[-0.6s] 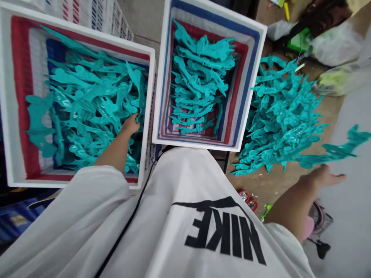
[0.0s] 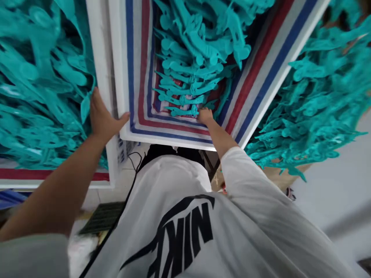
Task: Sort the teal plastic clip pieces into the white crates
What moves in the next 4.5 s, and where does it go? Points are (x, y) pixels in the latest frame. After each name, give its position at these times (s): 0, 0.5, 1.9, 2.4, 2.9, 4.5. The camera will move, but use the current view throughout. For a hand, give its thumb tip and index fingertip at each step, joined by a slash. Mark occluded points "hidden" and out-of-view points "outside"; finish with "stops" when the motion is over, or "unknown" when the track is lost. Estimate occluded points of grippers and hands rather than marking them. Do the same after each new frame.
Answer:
long teal plastic clip piece: hidden hidden (265, 83) (284, 160) hidden hidden
left hand: (129, 116)/(94, 89) (129, 117)/(96, 88) (97, 169)/(102, 154) unknown
right hand: (199, 116)/(198, 111) (193, 120)/(194, 117) (267, 131)/(261, 129) (294, 171)/(295, 159) (321, 150)/(322, 137) (154, 133)/(155, 89)

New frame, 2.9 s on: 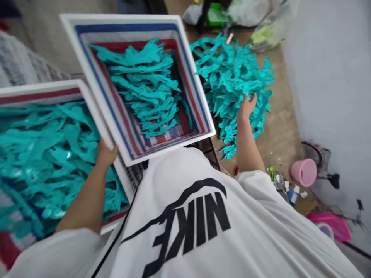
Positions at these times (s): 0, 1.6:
left hand: (120, 145)/(101, 141) (139, 155)/(126, 130)
right hand: (242, 94)/(240, 89) (121, 125)/(121, 117)

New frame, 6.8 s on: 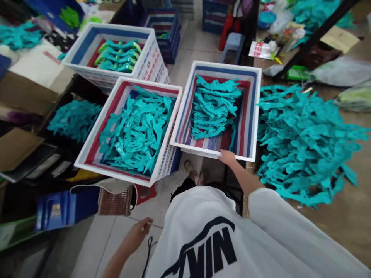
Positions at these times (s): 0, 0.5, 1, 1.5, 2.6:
white crate of aligned teal pieces: (219, 110) (221, 112) (210, 127) (204, 148) (194, 186)
right hand: (217, 157)/(219, 152) (215, 156)/(218, 155) (213, 170)/(214, 169) (212, 189)/(211, 186) (203, 229)/(202, 221)

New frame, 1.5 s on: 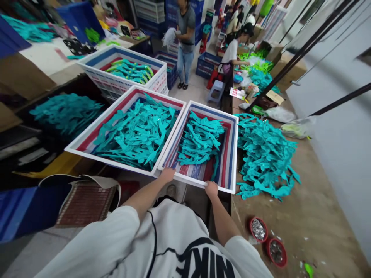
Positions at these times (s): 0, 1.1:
white crate of aligned teal pieces: (203, 145) (195, 174)
left hand: (172, 176)/(174, 173) (155, 211)/(159, 209)
right hand: (207, 185)/(205, 184) (198, 224)/(196, 218)

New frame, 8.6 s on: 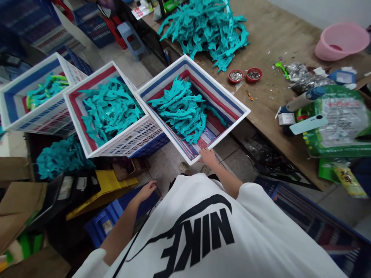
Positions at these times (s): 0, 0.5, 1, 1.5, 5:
white crate of jumbled teal pieces: (107, 108) (107, 108) (107, 108) (107, 108) (120, 118)
white crate of aligned teal pieces: (190, 108) (199, 114) (198, 115) (199, 116) (207, 114)
left hand: (156, 186)/(156, 184) (147, 191)/(147, 189) (155, 170)/(156, 170) (206, 176)/(206, 170) unknown
right hand: (198, 159)/(200, 153) (209, 172)/(211, 164) (216, 170)/(212, 163) (222, 157)/(220, 154) (145, 108)/(150, 109)

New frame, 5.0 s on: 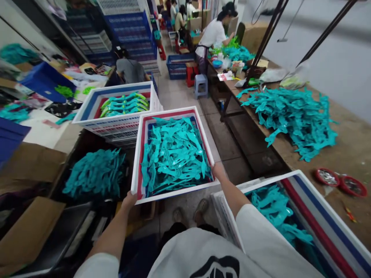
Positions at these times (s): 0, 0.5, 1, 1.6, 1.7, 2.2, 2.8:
white crate of jumbled teal pieces: (173, 154) (175, 158) (175, 162) (179, 146) (181, 141) (187, 124) (187, 117)
right hand: (211, 165)/(214, 165) (214, 175)/(214, 178) (219, 184)/(221, 185) (223, 164)/(228, 164) (222, 159)/(227, 159) (220, 134)/(224, 133) (220, 125)/(223, 126)

